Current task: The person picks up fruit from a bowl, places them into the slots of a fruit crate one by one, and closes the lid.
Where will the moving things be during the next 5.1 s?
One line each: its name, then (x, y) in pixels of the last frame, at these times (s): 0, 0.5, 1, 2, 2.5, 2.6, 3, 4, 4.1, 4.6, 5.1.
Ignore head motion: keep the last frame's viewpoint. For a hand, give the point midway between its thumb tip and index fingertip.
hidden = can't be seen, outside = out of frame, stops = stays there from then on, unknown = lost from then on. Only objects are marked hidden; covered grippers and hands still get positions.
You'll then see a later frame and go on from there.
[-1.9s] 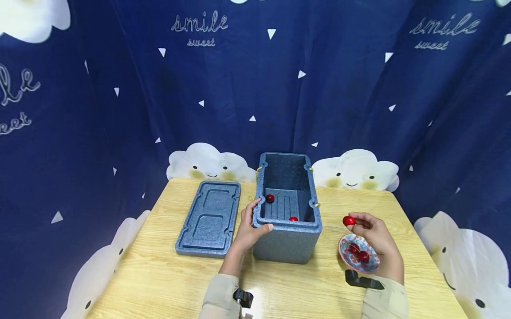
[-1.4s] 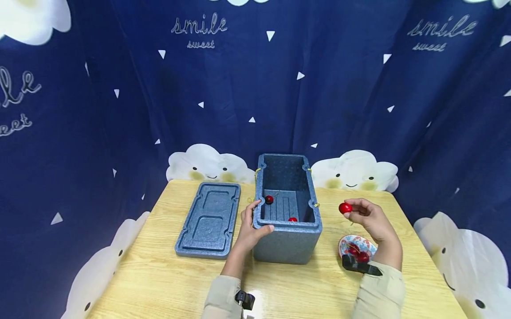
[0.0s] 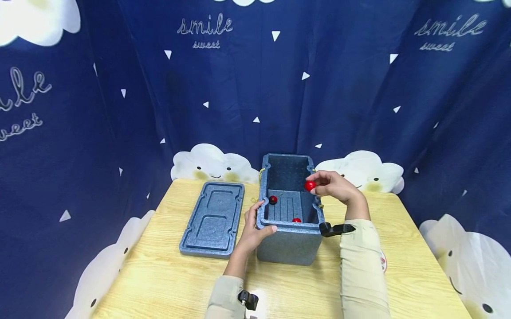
red cherry: (310, 185) (298, 187) (289, 191) (270, 219) hidden hidden hidden hidden hidden hidden hidden
right hand: (312, 188) (300, 188) (293, 192) (298, 193) (318, 195) (325, 199) (341, 211) (367, 245) (369, 247) (365, 247) (360, 248)

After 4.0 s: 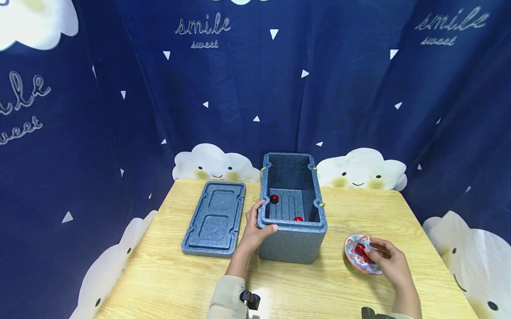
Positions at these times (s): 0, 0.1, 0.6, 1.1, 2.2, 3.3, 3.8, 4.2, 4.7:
red cherry: (359, 248) (359, 248) (359, 248) (359, 248) (355, 249) (358, 228) (349, 218) (341, 208) (326, 191)
right hand: (369, 243) (371, 245) (367, 245) (362, 247) (358, 248) (359, 228) (351, 217) (342, 208) (328, 193)

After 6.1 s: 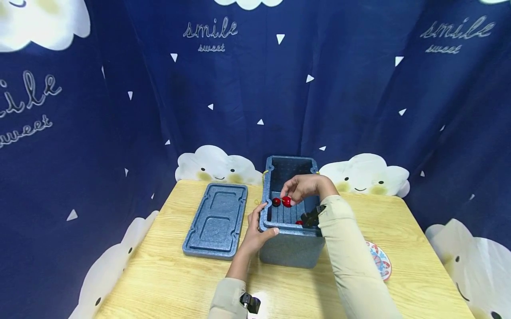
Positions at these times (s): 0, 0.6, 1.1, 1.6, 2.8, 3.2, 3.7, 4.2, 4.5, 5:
red cherry: (287, 201) (289, 222) stops
red cherry: (361, 267) (361, 267) (361, 267) (361, 267) (361, 267) (358, 265) (355, 259) (356, 257) (360, 252) (352, 233)
right hand: (290, 201) (306, 198) (336, 212) (356, 231) (361, 254) (361, 257) (358, 258) (359, 258) (362, 253) (355, 233)

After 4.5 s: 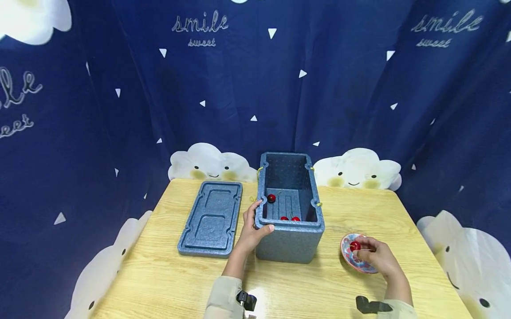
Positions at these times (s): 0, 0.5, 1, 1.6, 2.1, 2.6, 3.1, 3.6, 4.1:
red cherry: (354, 246) (347, 227) (339, 208) (330, 202) (319, 193) (304, 191) (289, 196) (285, 200) (270, 216)
left hand: (269, 214) (269, 213) (269, 213) (269, 213) (269, 213) (269, 213) (269, 213) (268, 214) (258, 219)
right hand: (357, 247) (350, 228) (342, 209) (333, 202) (321, 194) (306, 193) (292, 196) (287, 195) (294, 193)

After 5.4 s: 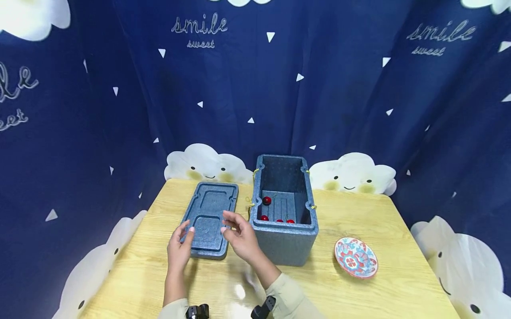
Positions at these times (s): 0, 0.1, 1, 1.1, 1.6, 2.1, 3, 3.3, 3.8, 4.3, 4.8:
blue-gray foam crate lid: (208, 219) (208, 219) (208, 219) (208, 219) (207, 220) (205, 222) (200, 214) (199, 208) (201, 198) (208, 188) (232, 181)
left hand: (193, 224) (191, 225) (184, 220) (186, 220) (184, 225) (182, 231) (174, 222) (173, 215) (174, 206) (180, 197) (207, 192)
right hand: (226, 221) (224, 223) (227, 233) (227, 234) (225, 240) (230, 245) (231, 232) (229, 224) (229, 213) (239, 205) (263, 199)

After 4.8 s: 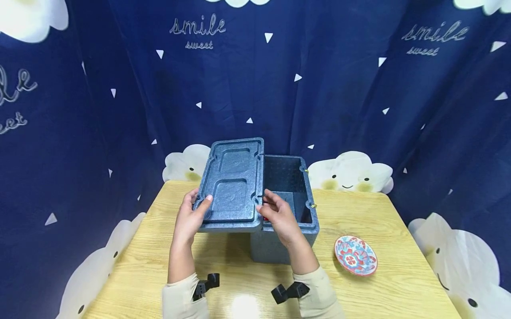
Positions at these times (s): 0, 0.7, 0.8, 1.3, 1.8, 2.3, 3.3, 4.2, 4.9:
blue-gray foam crate lid: (232, 182) (266, 173) (269, 172) (283, 160) (288, 152) (290, 147) (289, 147) (291, 159) (295, 175)
left hand: (207, 193) (244, 184) (248, 183) (260, 177) (262, 176) (259, 172) (255, 169) (249, 170) (248, 171)
right hand: (264, 199) (297, 193) (301, 193) (316, 184) (322, 180) (323, 174) (331, 168) (334, 170) (334, 171)

